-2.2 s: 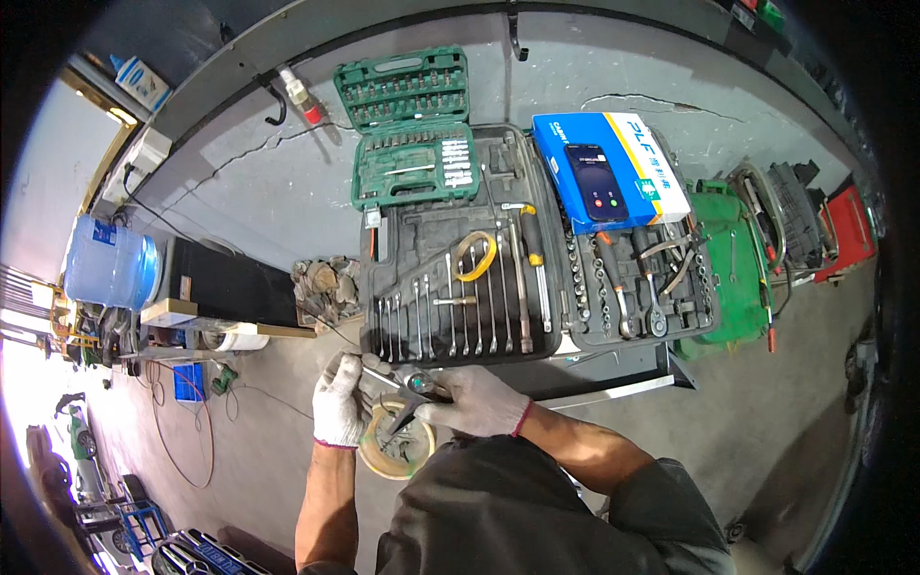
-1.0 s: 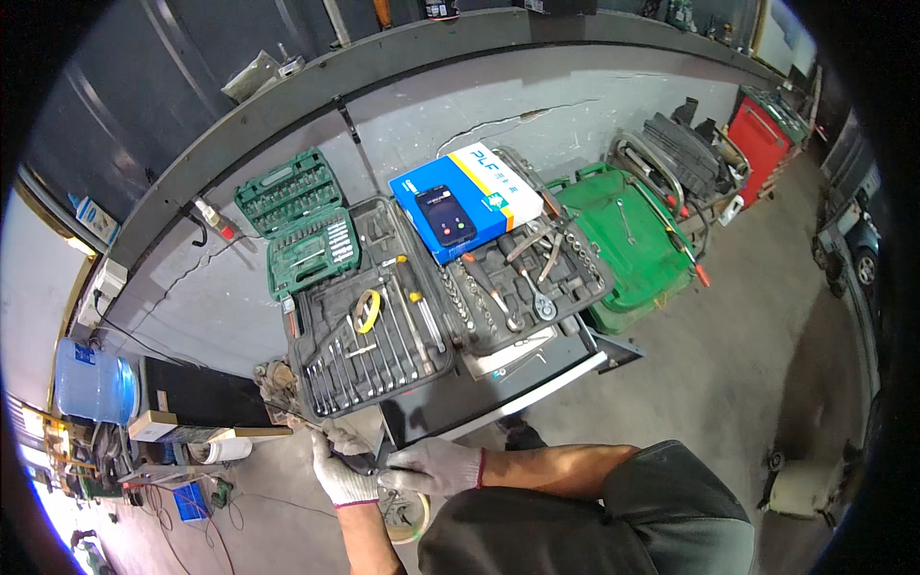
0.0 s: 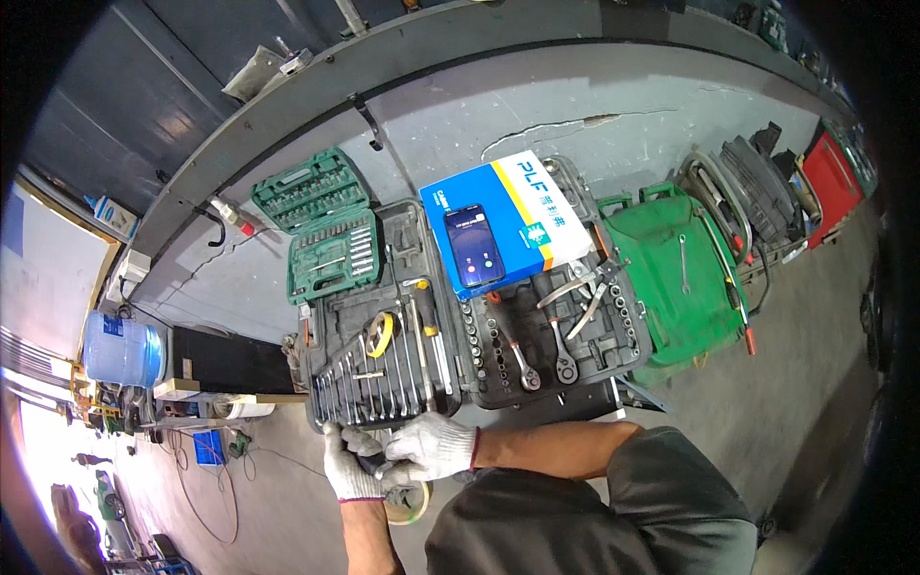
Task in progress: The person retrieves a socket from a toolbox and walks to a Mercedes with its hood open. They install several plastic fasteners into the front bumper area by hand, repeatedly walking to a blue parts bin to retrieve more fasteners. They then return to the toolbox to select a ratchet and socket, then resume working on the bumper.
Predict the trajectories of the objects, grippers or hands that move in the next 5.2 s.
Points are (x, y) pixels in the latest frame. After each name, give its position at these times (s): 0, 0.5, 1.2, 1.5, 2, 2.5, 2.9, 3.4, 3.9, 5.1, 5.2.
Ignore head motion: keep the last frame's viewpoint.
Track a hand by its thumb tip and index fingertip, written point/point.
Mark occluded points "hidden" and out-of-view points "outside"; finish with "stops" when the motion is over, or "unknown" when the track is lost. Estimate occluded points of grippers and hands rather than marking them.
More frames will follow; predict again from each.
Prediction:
black-handled socket driver: (371, 463) (326, 414) (225, 378) (201, 372) (221, 390) (230, 394) (248, 393) (265, 393) (275, 386) (285, 398) (287, 398)
white work glove with red cuff: (431, 447) (419, 428) (288, 422) (301, 441) (316, 421) (328, 431) (346, 437) (358, 439) (369, 433) (376, 435) (378, 435)
left hand: (324, 422)/(340, 423) (356, 436)/(369, 427) (254, 380)/(269, 373) (218, 364)/(233, 368) (238, 377)/(250, 387) (244, 388)/(257, 394) (264, 395)/(277, 398) (283, 392)/(299, 398) (294, 388)/(320, 383) (302, 395)/(322, 382) (303, 395)/(322, 382)
right hand: (394, 482)/(400, 460) (383, 469)/(386, 424) (261, 419)/(256, 364) (280, 445)/(258, 410) (516, 298)/(507, 252) (511, 231)/(486, 212) (516, 206)/(507, 175) (556, 530)/(547, 520) (534, 563)/(497, 564) (504, 299)/(495, 259) (505, 299)/(496, 258)

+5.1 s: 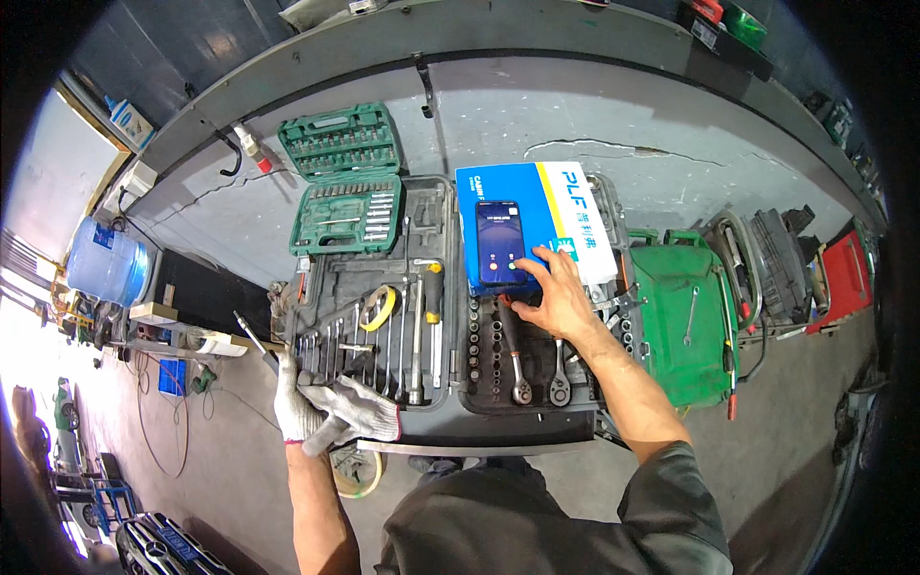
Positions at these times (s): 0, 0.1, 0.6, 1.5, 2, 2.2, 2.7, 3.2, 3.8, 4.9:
black-handled socket driver: (266, 354) (267, 355) (268, 360) (265, 367) (259, 377) (257, 377) (258, 383) (262, 383) hidden (237, 547)
white work glove with red cuff: (352, 413) (355, 413) (358, 418) (357, 423) (352, 425) (351, 426) (351, 429) (353, 431) (346, 436) (292, 514)
left hand: (284, 355)/(308, 345) (285, 355)/(308, 345) (286, 361)/(307, 350) (285, 367)/(302, 359) (273, 374)/(291, 381) (270, 376)/(289, 382) (272, 378)/(290, 391) (277, 376)/(295, 389) (268, 388)/(286, 397) (245, 542)/(251, 537)
right hand: (516, 305)/(518, 262) (517, 304)/(519, 262) (516, 303)/(516, 261) (515, 301)/(516, 261) (518, 301)/(517, 261) (518, 302)/(517, 261) (517, 301)/(516, 261) (515, 301)/(515, 260) (489, 373)/(487, 332) (293, 523)/(287, 509)

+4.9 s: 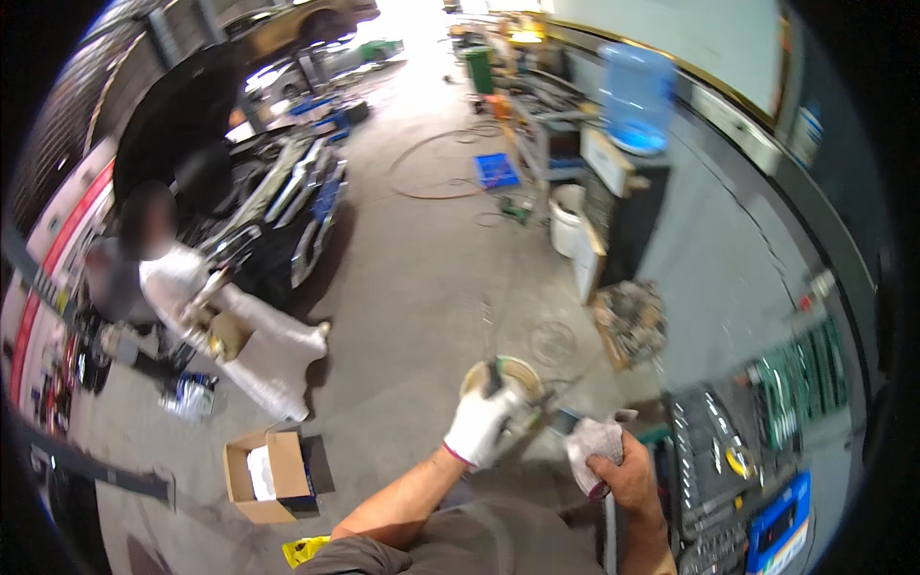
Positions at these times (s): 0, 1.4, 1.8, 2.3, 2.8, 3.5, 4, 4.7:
black-handled socket driver: (493, 367) (356, 208) (374, 167) (371, 138) (338, 127) (331, 120) (320, 123) (315, 119)
white work glove with red cuff: (592, 453) (372, 212) (378, 162) (368, 147) (372, 149) (335, 120) (319, 123) (307, 120)
left hand: (516, 385)/(515, 386) (368, 211)/(363, 213) (377, 167)/(374, 170) (366, 144)/(365, 147) (346, 127)/(343, 130) (336, 119)/(333, 121) (321, 125)/(320, 128) (317, 122)/(315, 122)
right hand: (587, 460)/(587, 440) (382, 218)/(379, 224) (382, 163)/(379, 166) (367, 155)/(365, 158) (366, 153)/(365, 155) (332, 125)/(331, 123) (318, 125)/(315, 128) (302, 117)/(300, 125)

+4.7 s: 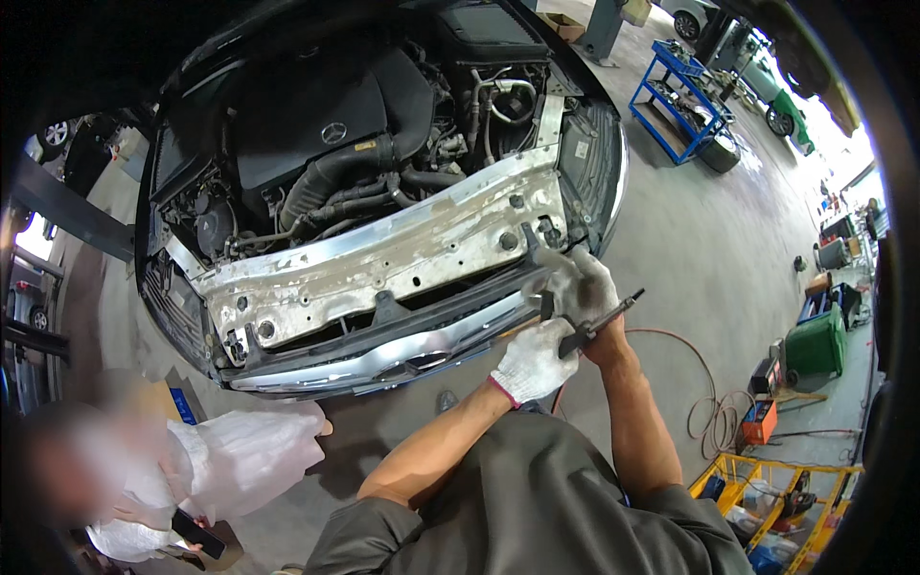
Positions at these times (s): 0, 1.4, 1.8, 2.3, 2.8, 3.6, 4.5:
black-handled socket driver: (589, 329) (623, 261) (616, 262) (550, 388) outside outside hidden
white work glove with red cuff: (581, 287) (684, 284) (658, 295) (605, 342) (457, 567) outside hidden
left hand: (573, 351)/(573, 335) (646, 281)/(636, 287) (624, 264)/(633, 263) (505, 430)/(499, 414) outside outside outside
right hand: (585, 262)/(552, 265) (670, 260)/(661, 251) (625, 295)/(635, 260) (586, 381)/(570, 365) outside outside (214, 516)/(216, 512)

